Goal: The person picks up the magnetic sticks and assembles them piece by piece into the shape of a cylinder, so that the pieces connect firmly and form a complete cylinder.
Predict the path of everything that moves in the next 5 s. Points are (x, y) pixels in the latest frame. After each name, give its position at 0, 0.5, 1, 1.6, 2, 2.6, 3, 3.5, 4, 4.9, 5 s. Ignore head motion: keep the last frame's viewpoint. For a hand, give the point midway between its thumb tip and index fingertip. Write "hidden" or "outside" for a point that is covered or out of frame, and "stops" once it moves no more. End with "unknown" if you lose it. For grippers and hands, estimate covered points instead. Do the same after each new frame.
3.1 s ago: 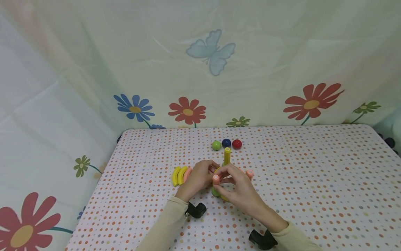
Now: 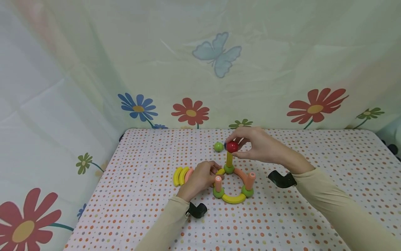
blue magnetic ball: (226, 145) (226, 145) (226, 145) (240, 148) (250, 153) (256, 164) (254, 171) stops
left hand: (231, 174) (231, 174) (231, 174) (231, 174) (231, 174) (231, 174) (231, 174) (231, 174) (230, 174) (229, 150) (227, 151)
right hand: (239, 150) (236, 149) (243, 140) (241, 154) (254, 156) (260, 169) (258, 179) (260, 178) (257, 176) (257, 180) (258, 181)

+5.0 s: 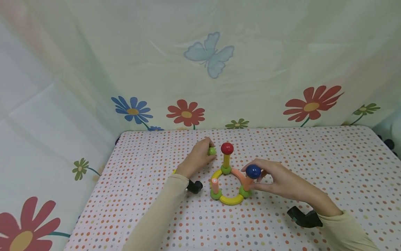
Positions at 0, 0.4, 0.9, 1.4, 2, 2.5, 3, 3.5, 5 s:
green magnetic ball: (212, 151) (202, 158) (210, 170) (211, 176) (214, 177) stops
pink curved magnetic stick: (183, 178) (183, 178) hidden hidden hidden hidden hidden (186, 180) (212, 156)
left hand: (224, 152) (215, 158) (224, 171) (225, 181) (229, 182) (229, 182) (226, 183) (201, 171) (225, 155)
right hand: (254, 181) (255, 183) (255, 183) (254, 186) (253, 188) (253, 188) (255, 185) (251, 151) (235, 151)

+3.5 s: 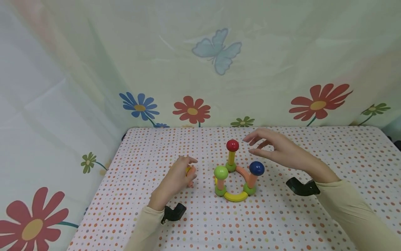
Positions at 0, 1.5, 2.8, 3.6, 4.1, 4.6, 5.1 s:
pink curved magnetic stick: (191, 176) (217, 152) stops
left hand: (205, 168) (230, 152) (230, 149) (230, 149) (221, 157) (233, 184) (233, 186)
right hand: (256, 149) (240, 148) (227, 181) (224, 177) (263, 138) (248, 165) (245, 165)

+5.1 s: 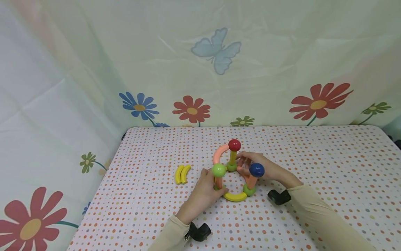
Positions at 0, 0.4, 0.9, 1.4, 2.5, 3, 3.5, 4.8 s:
red magnetic ball: (234, 145) (248, 148) (253, 168) (254, 173) stops
blue magnetic ball: (257, 170) (248, 178) (220, 178) stops
green magnetic ball: (219, 170) (217, 156) (227, 146) (231, 147) stops
pink curved magnetic stick: (219, 152) (231, 145) (245, 150) (249, 155) stops
yellow curved magnetic stick: (184, 174) (184, 174) (184, 174) (184, 174) (192, 173) (193, 173) (204, 165) (215, 155)
left hand: (232, 185) (229, 175) (232, 166) (234, 167) (204, 173) (203, 174) (216, 160) (229, 149)
right hand: (245, 165) (252, 171) (255, 188) (261, 189) (238, 151) (237, 152) (237, 151) (234, 157)

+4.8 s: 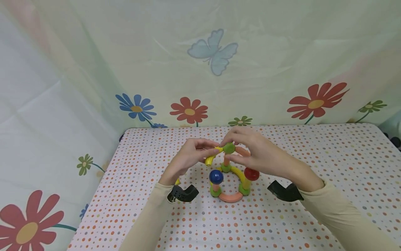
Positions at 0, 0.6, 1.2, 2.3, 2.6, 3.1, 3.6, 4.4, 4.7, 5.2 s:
red magnetic ball: (252, 174) hidden hidden (255, 172) (253, 173) (254, 173) (254, 173) (254, 176) (248, 184) (221, 182)
blue magnetic ball: (216, 177) (215, 175) (213, 173) (214, 172) (214, 173) (215, 173) (215, 173) (215, 168) (216, 160) (226, 149)
green magnetic ball: (229, 148) (231, 147) (231, 147) (231, 147) (231, 147) (231, 147) (231, 147) (236, 147) (247, 151) (255, 169)
pink curved magnetic stick: (244, 152) (244, 152) (244, 152) (244, 152) (244, 152) (244, 152) (244, 152) (252, 158) (257, 167) (242, 185)
yellow curved magnetic stick: (212, 155) (212, 154) (218, 150) (216, 154) (216, 154) (216, 154) (216, 154) (220, 151) (230, 148) (244, 152)
left hand: (227, 149) (227, 149) (227, 150) (223, 181) (224, 182) (221, 180) (227, 182) (227, 182) (226, 175) (232, 166)
right hand: (232, 157) (221, 183) (219, 180) (262, 180) (260, 180) (268, 156) (240, 164) (241, 170) unknown

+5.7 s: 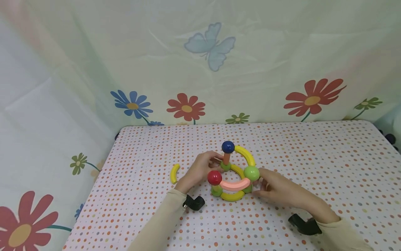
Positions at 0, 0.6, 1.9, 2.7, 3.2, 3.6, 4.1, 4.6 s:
yellow curved magnetic stick: (174, 174) (176, 173) (212, 153) stops
left hand: (232, 164) (189, 160) (224, 152) (224, 149) (224, 150) (225, 150) (226, 150) (217, 170)
right hand: (259, 186) (246, 144) (234, 150) (229, 166) (222, 182) (223, 180) (225, 174) (269, 158)

